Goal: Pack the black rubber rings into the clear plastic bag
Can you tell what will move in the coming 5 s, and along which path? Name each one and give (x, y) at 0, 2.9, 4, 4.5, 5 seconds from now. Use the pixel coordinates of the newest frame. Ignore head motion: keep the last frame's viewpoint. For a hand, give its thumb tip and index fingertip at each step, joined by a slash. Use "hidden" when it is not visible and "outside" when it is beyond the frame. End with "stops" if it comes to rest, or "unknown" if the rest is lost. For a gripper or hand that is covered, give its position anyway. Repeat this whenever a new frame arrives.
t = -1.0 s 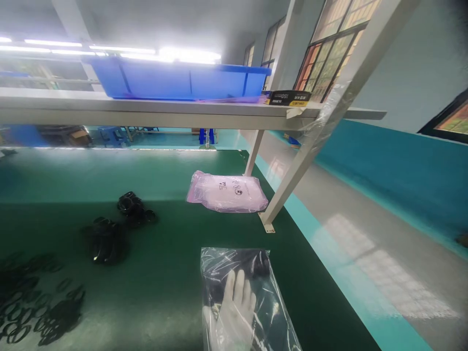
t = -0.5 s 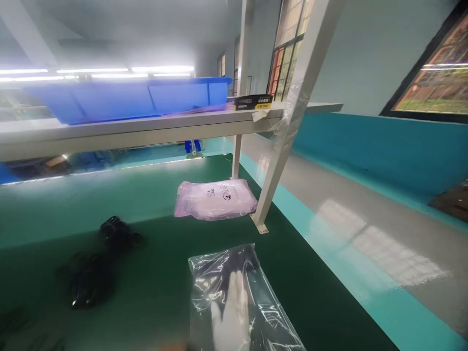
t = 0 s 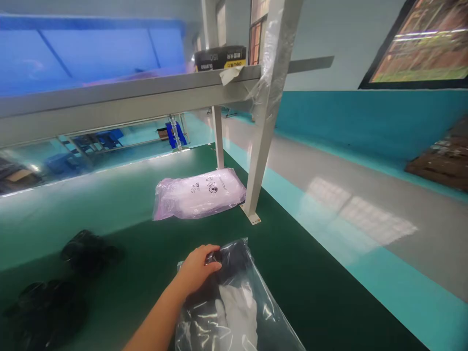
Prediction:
clear plastic bag: (234, 307) (218, 282) hidden hidden (221, 289)
long stack of black rubber rings: (228, 261) (214, 249) (200, 253) stops
left hand: (218, 263)/(221, 248) (212, 249)/(213, 236) unknown

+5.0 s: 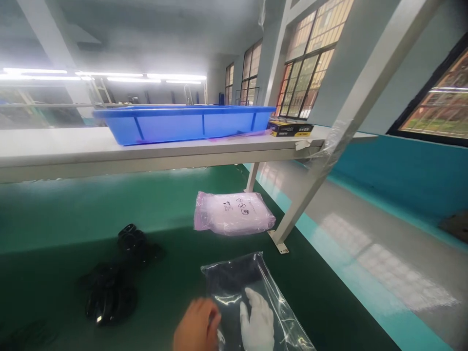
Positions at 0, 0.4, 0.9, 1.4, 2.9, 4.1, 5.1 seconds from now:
clear plastic bag: (252, 310) (256, 311) (254, 309) (253, 303) (251, 296) stops
right hand: (244, 299)/(245, 291) (242, 293)/(239, 291) (240, 290)/(245, 281) (239, 288)/(243, 281) (234, 307)/(226, 284) (222, 309)/(218, 280) (220, 302)/(213, 279)

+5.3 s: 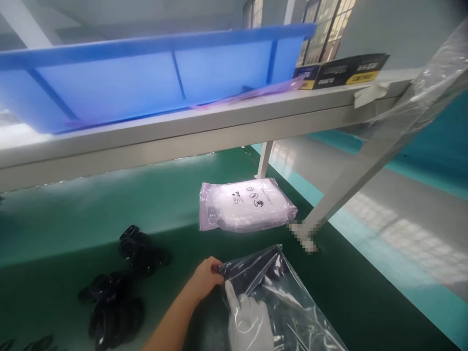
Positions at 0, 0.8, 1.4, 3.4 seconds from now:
clear plastic bag: (278, 308) (281, 306) (280, 304) (290, 316)
long stack of black rubber rings: (251, 271) (252, 269) (250, 269) (264, 286)
left hand: (221, 279)/(224, 270) (222, 270)/(224, 267) (220, 270)/(225, 265) (227, 297)/(221, 308)
right hand: (242, 311)/(227, 281) (243, 315)/(228, 287) (243, 315)/(229, 289) (243, 323)/(235, 310)

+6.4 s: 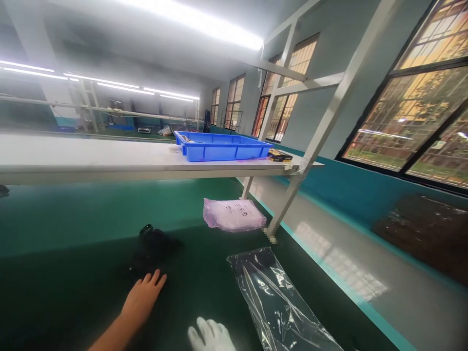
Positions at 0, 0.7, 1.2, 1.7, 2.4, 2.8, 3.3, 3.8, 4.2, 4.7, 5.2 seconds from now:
stack of black rubber rings: hidden (223, 348) (219, 342) (213, 343) (209, 340) (196, 349) stops

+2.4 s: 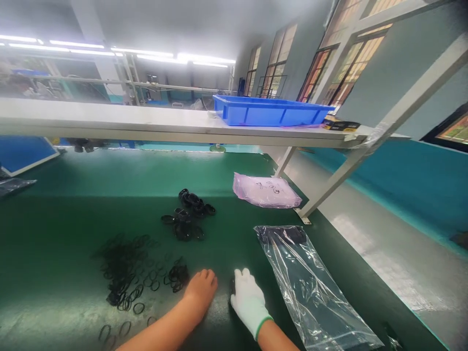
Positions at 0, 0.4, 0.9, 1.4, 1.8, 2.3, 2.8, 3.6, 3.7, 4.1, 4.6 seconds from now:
stack of black rubber rings: (234, 287) (224, 290) (223, 290) (223, 290) (221, 292) (220, 290) (222, 292) (220, 292) (220, 292) (221, 296) (214, 295)
left hand: (204, 301)/(217, 280) (217, 312)/(218, 275) (220, 307)/(219, 273) (204, 245)/(203, 244) (210, 286)/(210, 290) (211, 286)/(209, 291) (184, 236)/(187, 235) (209, 286)/(207, 294) (204, 281)/(203, 289) (178, 235)/(177, 234) (199, 287)/(192, 296)
right hand: (234, 299)/(234, 274) (228, 296)/(226, 278) (223, 295)/(223, 276) (222, 293)/(226, 275) (224, 293)/(222, 279) (218, 296)/(224, 277) (220, 297)/(226, 275) (214, 296)/(230, 275) (213, 296)/(232, 274) (215, 296)/(231, 275) (212, 295)/(224, 280)

